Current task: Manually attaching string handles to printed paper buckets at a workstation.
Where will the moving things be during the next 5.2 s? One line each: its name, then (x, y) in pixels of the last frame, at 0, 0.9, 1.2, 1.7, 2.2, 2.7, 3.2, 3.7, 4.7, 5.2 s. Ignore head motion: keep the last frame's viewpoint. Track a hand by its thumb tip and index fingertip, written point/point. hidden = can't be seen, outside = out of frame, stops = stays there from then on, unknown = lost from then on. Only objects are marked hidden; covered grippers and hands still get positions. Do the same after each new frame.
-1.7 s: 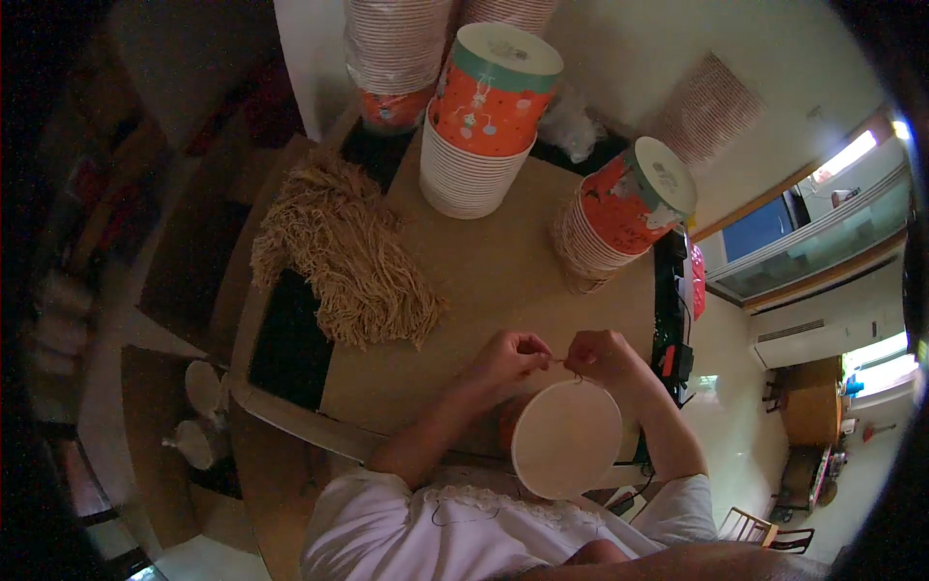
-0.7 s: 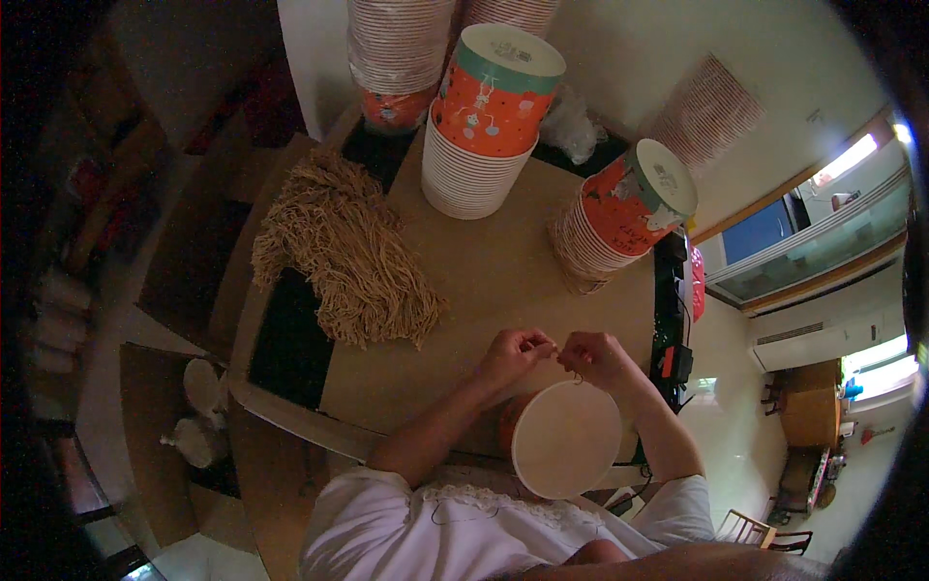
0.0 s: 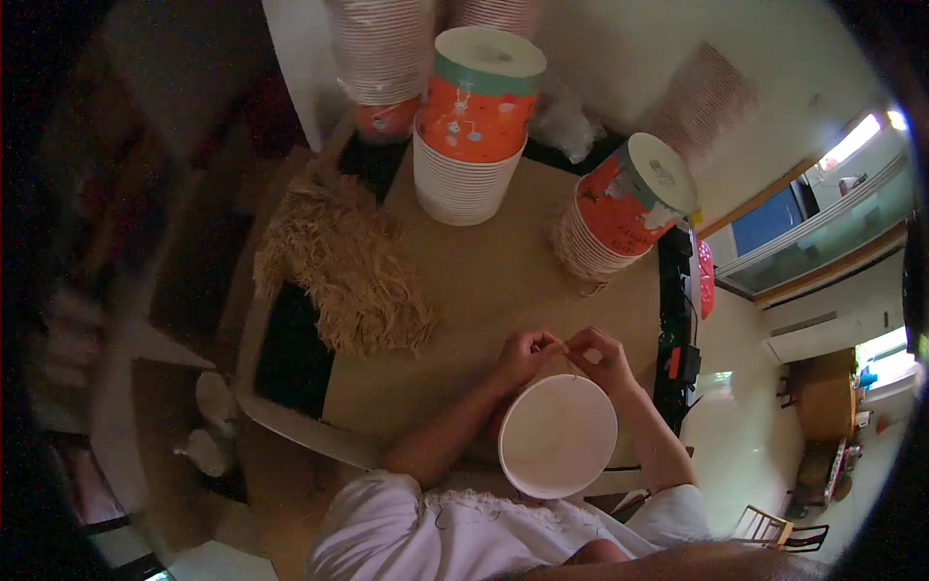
right hand: (573, 353)/(573, 345) (571, 358)/(573, 352) (572, 359)/(573, 354) (572, 359)/(573, 354) (569, 353)/(572, 346) (574, 352)/(575, 343) (577, 351)/(578, 345) (575, 353)/(576, 347) (564, 360)/(571, 353) (575, 374)/(577, 365)

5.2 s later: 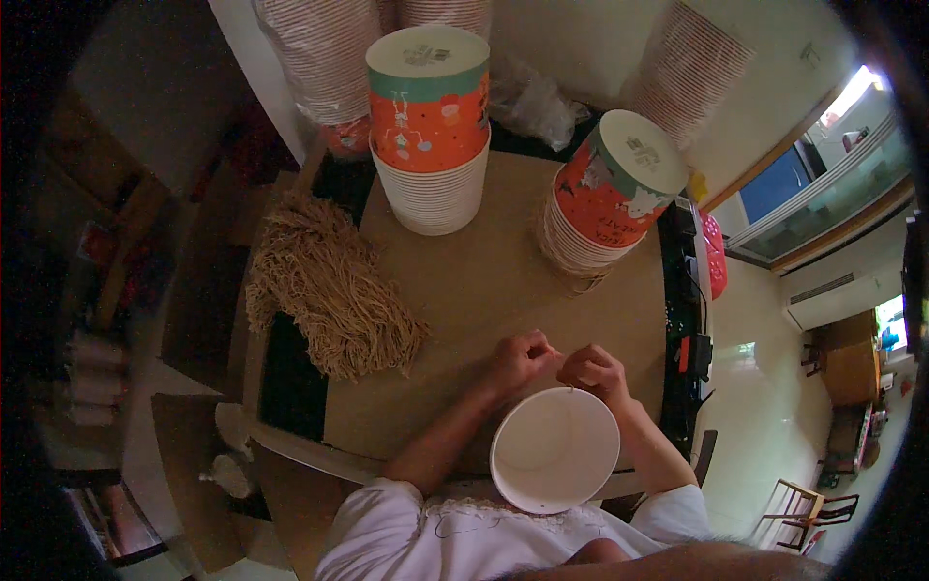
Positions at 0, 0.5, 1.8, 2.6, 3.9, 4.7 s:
orange printed paper bucket with white interior: (555, 449) (551, 459) (545, 461) (532, 466) (535, 456) (537, 401)
tan string handle: (562, 359) (552, 363) (490, 355) (493, 355) (490, 357) (537, 392)
left hand: (556, 355)/(545, 354) (541, 341)/(532, 343) (547, 403)/(556, 398) (530, 408)/(535, 404) (552, 383)/(549, 383) (501, 368)/(496, 361)
right hand: (573, 377)/(575, 368) (576, 404)/(574, 397) (573, 408)/(564, 396) (569, 416)/(565, 406) (567, 403)/(562, 395) (586, 425)/(596, 412)

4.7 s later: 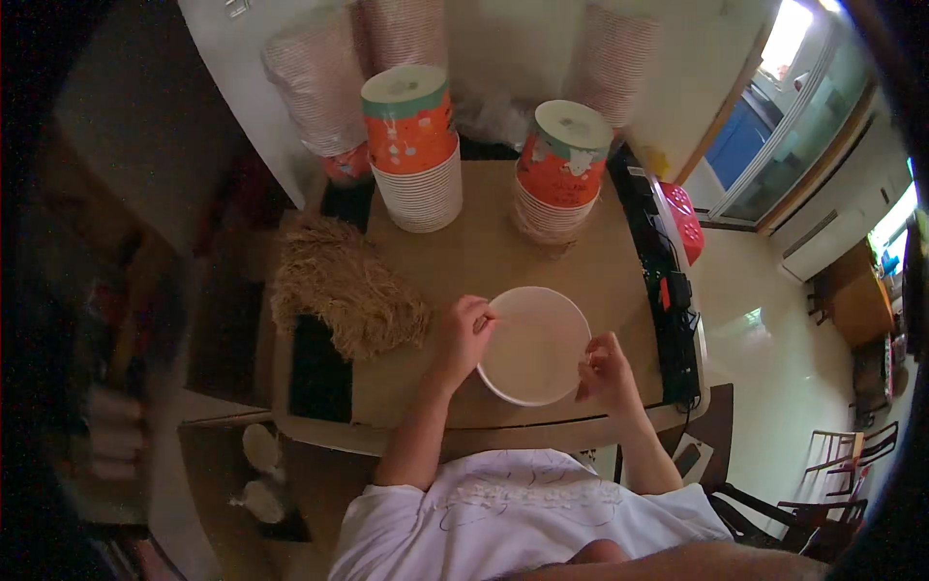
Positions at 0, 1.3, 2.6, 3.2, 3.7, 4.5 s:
orange printed paper bucket with white interior: (533, 346) (546, 381) stops
tan string handle: (531, 338) (557, 345) (559, 332) (557, 320) (538, 319) (537, 348)
left hand: (495, 322)/(490, 317) (547, 329)/(549, 327) (558, 316)/(564, 312) (552, 324)/(555, 318) (531, 306)/(535, 306) (543, 346)/(537, 341)
right hand: (583, 363)/(589, 351) (583, 188)/(568, 178) (546, 271)/(540, 273) (563, 292)/(568, 271) (543, 333)/(555, 324) (550, 315)/(542, 319)

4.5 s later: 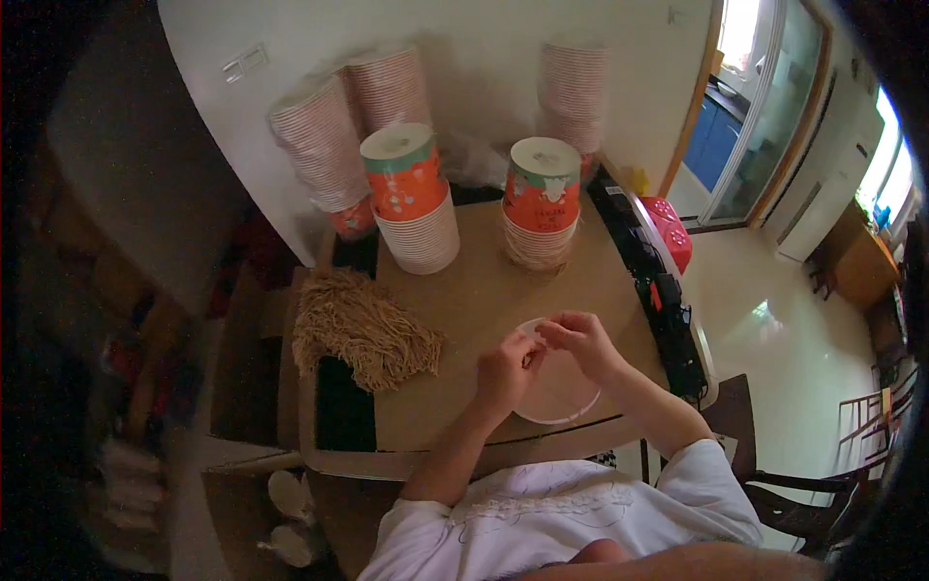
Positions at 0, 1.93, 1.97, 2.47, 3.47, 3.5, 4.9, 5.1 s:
orange printed paper bucket with white interior: (553, 378) (567, 366) stops
tan string handle: (539, 356) (562, 390) stops
left hand: (543, 353)/(538, 350) (524, 328)/(529, 324) (524, 328)/(530, 323) (526, 333)/(531, 319) (539, 330)/(531, 337) (538, 330)/(531, 337) (525, 331)/(539, 321) (526, 330)/(540, 321)
right hand: (545, 325)/(540, 330) (544, 338)/(547, 345) (544, 338)/(547, 346) (553, 351)/(547, 351) (545, 337)/(543, 345) (545, 337)/(543, 344) (547, 337)/(547, 340) (549, 333)/(548, 335)

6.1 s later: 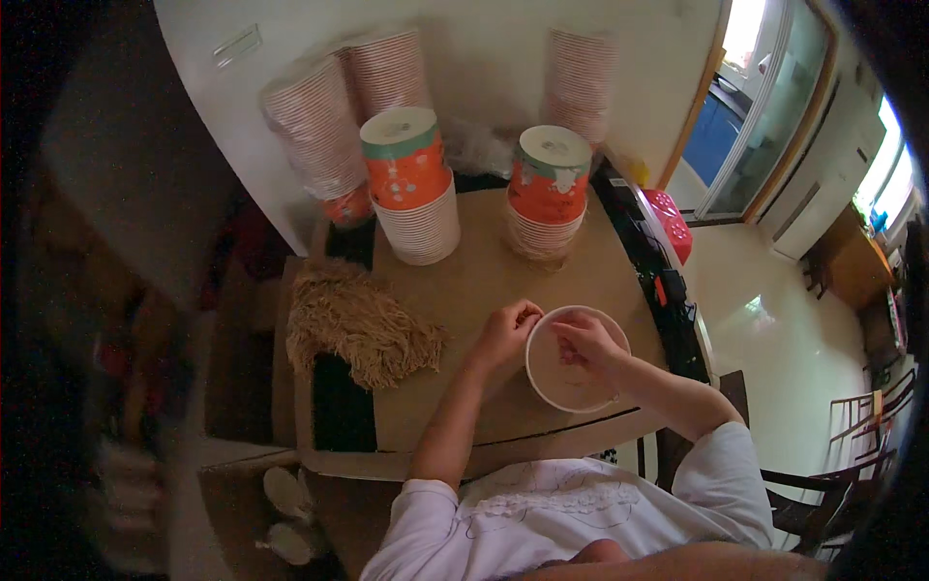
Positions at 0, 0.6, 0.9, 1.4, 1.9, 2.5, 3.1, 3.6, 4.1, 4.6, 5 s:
orange printed paper bucket with white interior: (578, 360) (588, 355) (585, 362) (571, 368) (519, 365) (559, 398) (566, 408) (572, 405) stops
tan string handle: (573, 382) (544, 305) (541, 315) (549, 321) (535, 322) (558, 333) (552, 347) (556, 344) stops
left hand: (536, 317)/(538, 316) (528, 305)/(537, 306) (536, 301)/(541, 302) (540, 334)/(539, 329) (539, 325)/(536, 322) (558, 328)/(554, 321) (546, 352)/(541, 345) (548, 353)/(553, 346) (554, 347)/(552, 339) (548, 332)/(555, 336) (548, 331)/(556, 334)
right hand: (555, 325)/(554, 329) (536, 290)/(538, 289) (544, 308)/(550, 312) (561, 312)/(564, 309) (553, 318)/(556, 315) (560, 340)/(558, 334) (560, 340)/(559, 341) (552, 326)/(553, 329) (560, 333)/(561, 337) stops

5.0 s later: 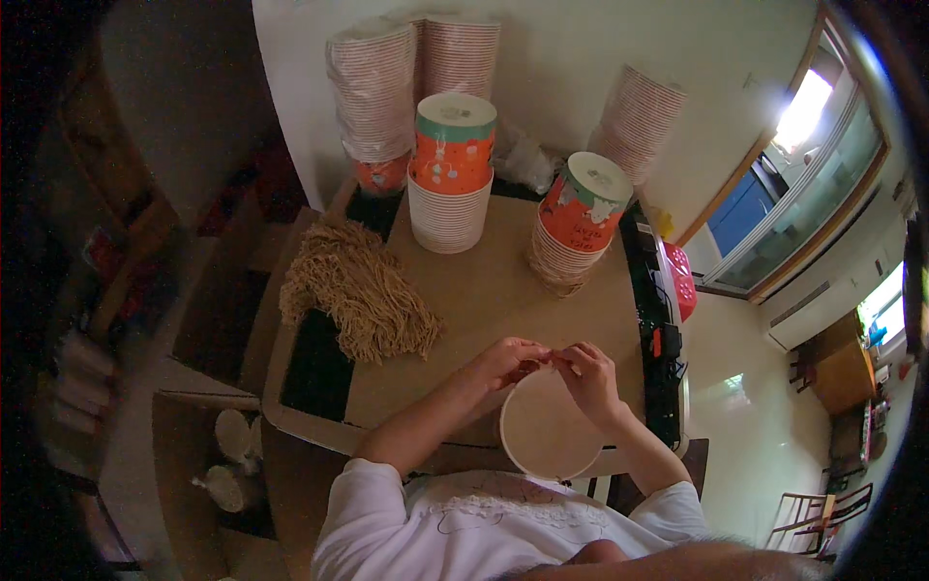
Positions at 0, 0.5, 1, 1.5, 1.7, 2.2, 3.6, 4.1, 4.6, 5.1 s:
tan string handle: (552, 362) (552, 363) (551, 362) (550, 362) (549, 361) (536, 368) (530, 384) stops

